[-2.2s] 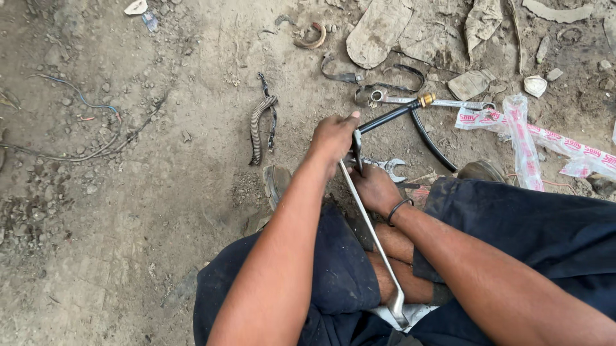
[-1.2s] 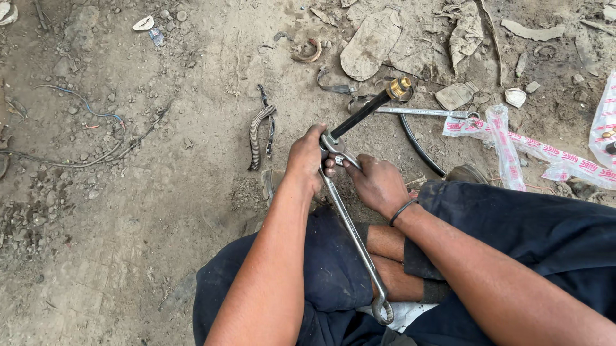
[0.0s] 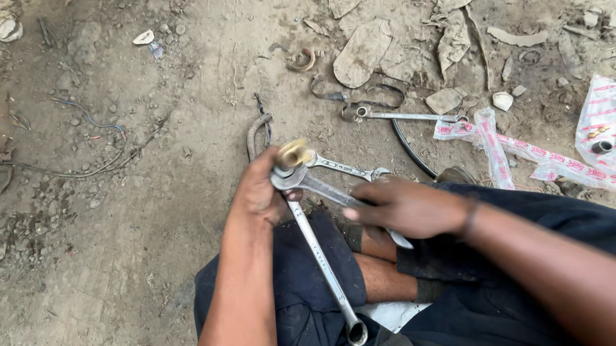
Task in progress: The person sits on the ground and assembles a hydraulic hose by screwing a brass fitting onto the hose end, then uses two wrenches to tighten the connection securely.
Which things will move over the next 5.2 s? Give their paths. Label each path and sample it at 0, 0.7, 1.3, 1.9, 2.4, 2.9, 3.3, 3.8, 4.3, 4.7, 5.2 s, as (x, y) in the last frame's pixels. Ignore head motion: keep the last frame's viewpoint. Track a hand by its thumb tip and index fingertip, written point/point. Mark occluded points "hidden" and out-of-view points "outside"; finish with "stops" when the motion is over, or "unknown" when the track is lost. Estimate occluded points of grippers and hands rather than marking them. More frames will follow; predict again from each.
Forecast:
black hose with brass fitting: (291, 160) (185, 245) (181, 251) (205, 259) (212, 245) (189, 251) (183, 257) (197, 254) (195, 257) (200, 254) (204, 250)
long ring wrench: (319, 254) (296, 266) (286, 256) (301, 271) (307, 271) (300, 277) (277, 255) (296, 268) (296, 277) (298, 273) (301, 272)
large open-end wrench: (342, 198) (301, 259) (294, 276) (316, 288) (338, 239) (310, 257) (292, 271) (308, 275) (314, 229) (317, 230) (323, 223)
left hand: (283, 148)/(293, 156) (222, 181)/(243, 192) (224, 173)/(246, 190) (251, 179)/(258, 196) (254, 172)/(263, 183) (235, 175)/(246, 197) (228, 184)/(242, 204) (243, 177)/(251, 195) (241, 174)/(250, 198) (236, 164)/(253, 192) (226, 160)/(253, 183)
right hand: (348, 213)/(364, 220) (297, 274)/(322, 297) (289, 293)/(303, 310) (330, 298)/(338, 332) (349, 261)/(366, 254) (303, 271)/(317, 270) (290, 295)/(303, 296) (309, 295)/(321, 306) (329, 250)/(350, 250) (325, 250)/(350, 244) (324, 238)/(358, 246)

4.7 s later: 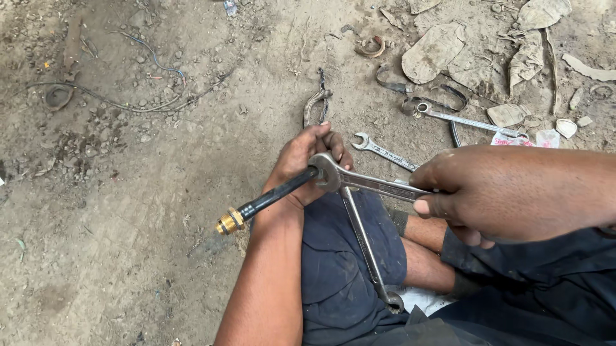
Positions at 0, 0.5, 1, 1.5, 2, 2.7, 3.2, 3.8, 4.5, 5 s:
black hose with brass fitting: (272, 196) (275, 194) (268, 194) (264, 189) (266, 181) (274, 187) (276, 195) (270, 179) (277, 162) (269, 167)
long ring wrench: (361, 235) (361, 235) (360, 234) (353, 234) (352, 217) (368, 243) (364, 233) (358, 233) stops
large open-end wrench: (404, 192) (413, 186) (402, 190) (382, 220) (342, 237) (371, 228) (396, 228) (377, 215) (376, 211) (373, 210)
left hand: (323, 122)/(335, 151) (313, 116)/(334, 143) (304, 115)/(345, 142) (303, 114)/(327, 146) (315, 104)/(342, 142) (323, 117)/(349, 144) (324, 133)/(335, 149) (305, 117)/(320, 139) (311, 124)/(325, 139) (314, 135)/(324, 139)
right hand: (417, 208)/(429, 213) (415, 199)/(440, 215) (395, 197)/(416, 218) (383, 235)/(400, 250) (340, 250)/(341, 246) (365, 239)/(377, 252) (373, 250)/(394, 254) (357, 239)/(375, 232) stops

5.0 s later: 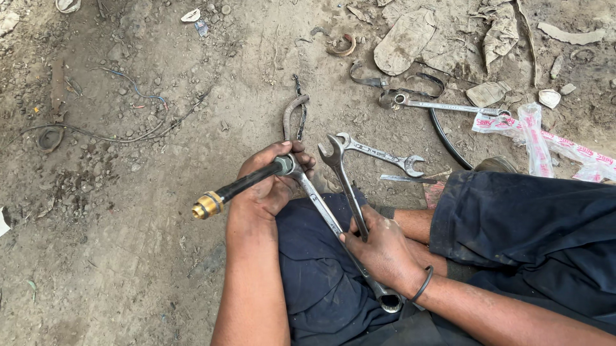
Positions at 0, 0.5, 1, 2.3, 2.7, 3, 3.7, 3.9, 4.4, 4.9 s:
black hose with brass fitting: (245, 182) (242, 186) (243, 196) (234, 188) (240, 185) (244, 198) (247, 195) (239, 194) (236, 192) (231, 188)
long ring wrench: (339, 232) (340, 233) (342, 233) (337, 235) (327, 206) (339, 222) (339, 228) (337, 229) (333, 232) (326, 212)
large open-end wrench: (355, 210) (355, 214) (385, 176) (344, 220) (330, 221) (343, 235) (369, 176) (355, 181) (346, 213) (324, 227)
left hand: (285, 144)/(297, 146) (284, 144)/(297, 147) (283, 142)/(302, 144) (277, 133)/(295, 148) (280, 126)/(300, 147) (285, 127)/(315, 139) (285, 121)/(317, 136) (274, 123)/(303, 137) (267, 122)/(289, 142) (280, 114)/(296, 133)
right hand: (344, 237)/(359, 235) (349, 231)/(360, 235) (393, 185)/(408, 195) (348, 234)/(350, 227) (333, 237)/(330, 227) (347, 258)/(345, 247) (373, 184)/(372, 173) (356, 191)/(363, 186) (340, 228)/(358, 227) (325, 236)/(325, 235)

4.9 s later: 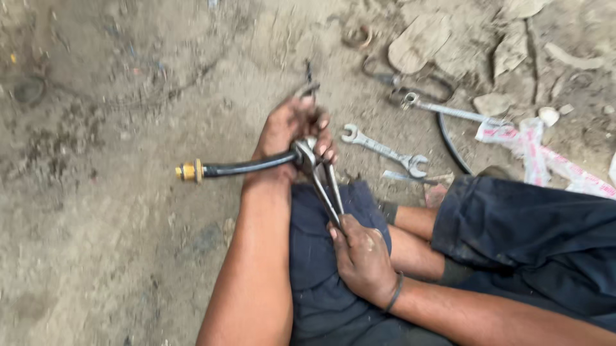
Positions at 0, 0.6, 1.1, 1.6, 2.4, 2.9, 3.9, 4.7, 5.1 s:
black hose with brass fitting: (244, 167) (255, 176) (259, 181) (247, 172) (243, 171) (262, 173) (267, 168) (254, 171) (255, 170)
long ring wrench: (339, 202) (355, 218) (356, 223) (349, 224) (339, 206) (352, 210) (354, 224) (353, 226) (354, 229)
large open-end wrench: (334, 217) (355, 240) (401, 192) (379, 180) (327, 219) (360, 233) (394, 185) (359, 204) (361, 209)
left hand: (304, 96)/(318, 118) (318, 126)/(333, 141) (320, 122)/(336, 134) (299, 111)/(321, 136) (298, 110)/(318, 135) (310, 110)/(331, 133) (309, 107)/(321, 121) (301, 105)/(313, 125) (307, 110)/(312, 127)
right hand: (335, 227)/(335, 225) (361, 258)/(359, 259) (420, 208)/(417, 196) (373, 194)/(386, 208) (330, 238)/(328, 233) (361, 255)/(358, 252) (405, 194)/(420, 185) (354, 224)/(369, 235) (354, 224)/(367, 234)

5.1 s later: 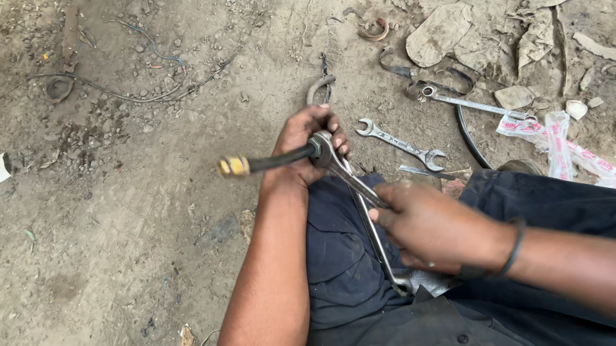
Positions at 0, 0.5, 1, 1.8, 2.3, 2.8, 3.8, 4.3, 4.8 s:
black hose with brass fitting: (272, 161) (270, 165) (271, 169) (284, 181) (282, 175) (276, 174) (272, 166) (272, 173) (269, 181)
long ring wrench: (368, 220) (352, 190) (357, 191) (371, 218) (370, 219) (369, 219) (363, 219) (357, 199) (355, 193)
large open-end wrench: (375, 200) (359, 210) (355, 209) (378, 224) (411, 185) (385, 202) (374, 209) (350, 213) (357, 210)
left hand: (323, 104)/(328, 120) (313, 93)/(323, 116) (320, 108)/(336, 123) (335, 123)/(345, 124) (334, 114)/(346, 123) (330, 105)/(341, 124) (321, 103)/(331, 128) (324, 90)/(328, 121) (311, 112)/(332, 131)
right hand: (368, 214)/(381, 224) (355, 218)/(370, 220) (353, 220)/(362, 219) (386, 239)/(382, 253) (423, 205)/(435, 188) (385, 218)/(390, 200) (370, 225)/(382, 233) (350, 221)/(351, 216) (358, 222)/(362, 210)

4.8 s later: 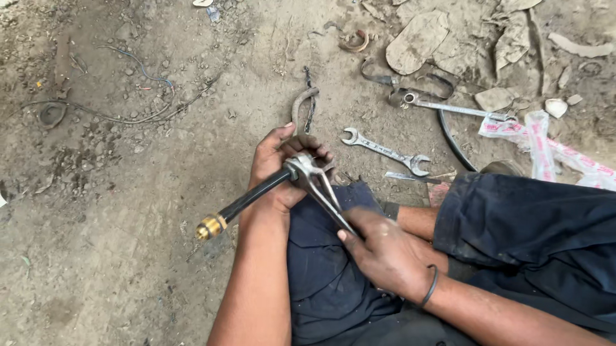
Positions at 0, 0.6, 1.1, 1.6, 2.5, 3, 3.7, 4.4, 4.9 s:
black hose with brass fitting: (250, 196) (235, 204) (214, 216) (222, 220) (242, 189) (254, 182) (246, 196) stops
long ring wrench: (336, 203) (330, 200) (324, 202) (321, 208) (333, 202) (333, 200) (336, 210) (340, 221) (334, 209)
large open-end wrench: (340, 219) (337, 219) (331, 217) (323, 226) (333, 214) (337, 215) (355, 234) (341, 218) (338, 221)
left hand: (288, 125)/(309, 143) (261, 125)/(284, 151) (225, 125)/(260, 149) (233, 134)/(267, 159) (278, 135)/(309, 141) (288, 132)/(310, 144) (283, 135)/(303, 143) (285, 126)/(304, 145) (290, 132)/(300, 146)
right hand: (341, 232)/(345, 219) (335, 241)/(340, 212) (335, 240)/(333, 213) (315, 247)/(329, 228) (318, 221)/(338, 212) (338, 229)/(352, 216) (357, 251)/(348, 254) (339, 227)/(330, 229) (334, 238)/(340, 198)

